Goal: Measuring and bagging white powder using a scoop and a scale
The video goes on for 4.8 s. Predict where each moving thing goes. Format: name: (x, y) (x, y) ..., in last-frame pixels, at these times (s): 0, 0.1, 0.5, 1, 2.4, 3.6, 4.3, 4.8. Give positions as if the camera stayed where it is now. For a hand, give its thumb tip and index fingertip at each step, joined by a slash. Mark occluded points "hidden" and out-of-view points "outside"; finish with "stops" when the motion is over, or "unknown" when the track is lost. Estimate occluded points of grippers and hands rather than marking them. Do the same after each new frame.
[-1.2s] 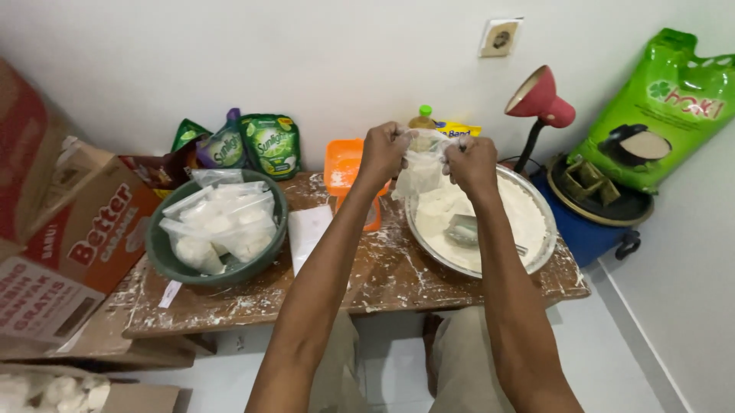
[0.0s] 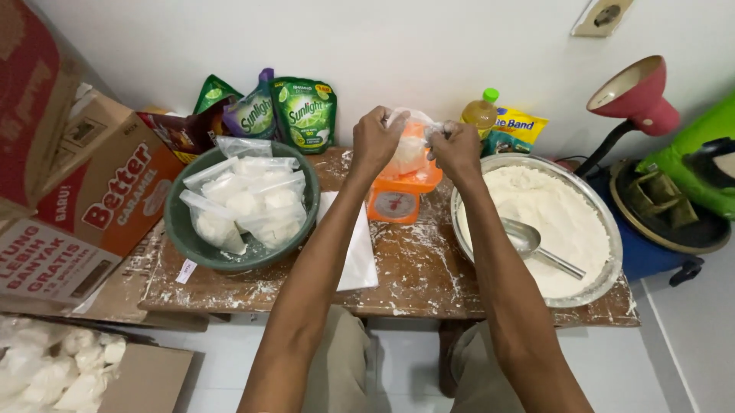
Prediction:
clear plastic bag of white powder: (410, 145) (410, 145) (407, 145) (407, 150) (413, 137) (488, 170) (513, 234) (516, 224)
left hand: (406, 117)/(396, 123) (408, 116)/(395, 127) (391, 105)/(390, 132) (351, 140)/(361, 141) (408, 120)/(400, 127) (477, 134)/(477, 142) (519, 203)/(513, 203) (523, 197)/(520, 204)
right hand: (437, 136)/(431, 144) (435, 137)/(433, 146) (429, 138)/(427, 147) (444, 153)/(452, 146) (430, 134)/(431, 147) (525, 148)/(514, 146) (550, 218)/(538, 222) (565, 258)/(560, 252)

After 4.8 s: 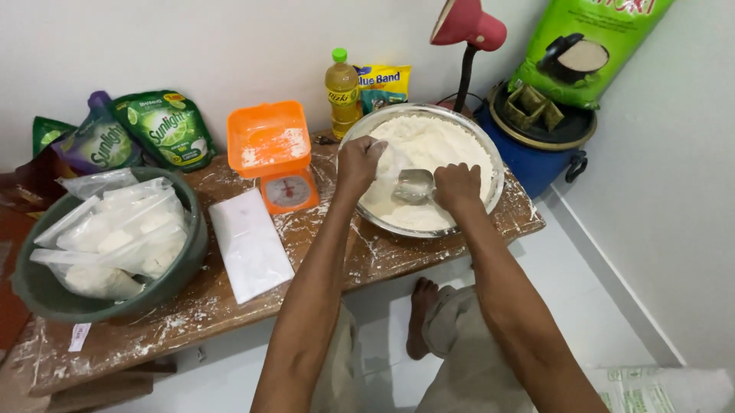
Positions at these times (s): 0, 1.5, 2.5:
metal scoop: (417, 186) (425, 162) (436, 164)
right hand: (445, 190)/(441, 186) (442, 179)/(442, 177) (463, 180)/(462, 173)

